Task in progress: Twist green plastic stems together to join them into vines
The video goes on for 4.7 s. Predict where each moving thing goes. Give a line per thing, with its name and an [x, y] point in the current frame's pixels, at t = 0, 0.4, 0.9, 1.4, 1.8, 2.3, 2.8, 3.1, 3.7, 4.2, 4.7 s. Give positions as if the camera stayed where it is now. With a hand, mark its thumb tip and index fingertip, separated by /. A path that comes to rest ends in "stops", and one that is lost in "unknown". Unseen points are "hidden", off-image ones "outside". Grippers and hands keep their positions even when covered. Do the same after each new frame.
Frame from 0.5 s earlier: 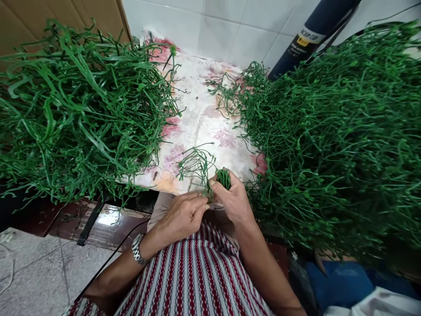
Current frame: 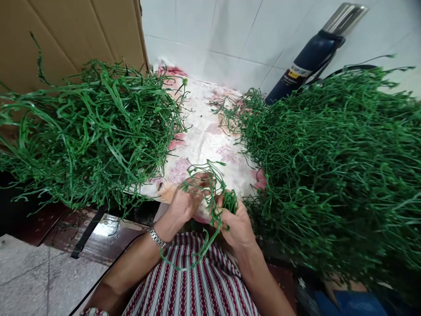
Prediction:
branched green plastic stem: [207, 191] [200, 194] [205, 194] [213, 205] [212, 205] [208, 210] [206, 213] [205, 209] [206, 220] [203, 213] [189, 241]
small bunch of green plastic sprigs: [230, 202] [219, 204] [263, 210] [237, 205] [251, 199] [224, 205] [227, 205] [220, 209] [224, 208] [215, 212] [210, 230]
left hand: [202, 181]/[205, 178] [198, 173]/[199, 172] [203, 185]/[202, 181] [207, 197]/[213, 197] [206, 200]/[209, 203] [200, 205]/[209, 208] [203, 207]/[210, 204] [199, 204]/[204, 210] [207, 209]/[205, 213] [201, 209]/[206, 214] [202, 229]/[192, 240]
right hand: [214, 209]/[220, 208] [205, 209]/[208, 208] [243, 200]/[244, 196] [227, 202]/[223, 197] [238, 194]/[235, 192] [217, 205]/[217, 206] [214, 203]/[216, 205] [209, 208]/[210, 207] [209, 209]/[209, 196] [210, 211]/[207, 205] [206, 232]/[209, 236]

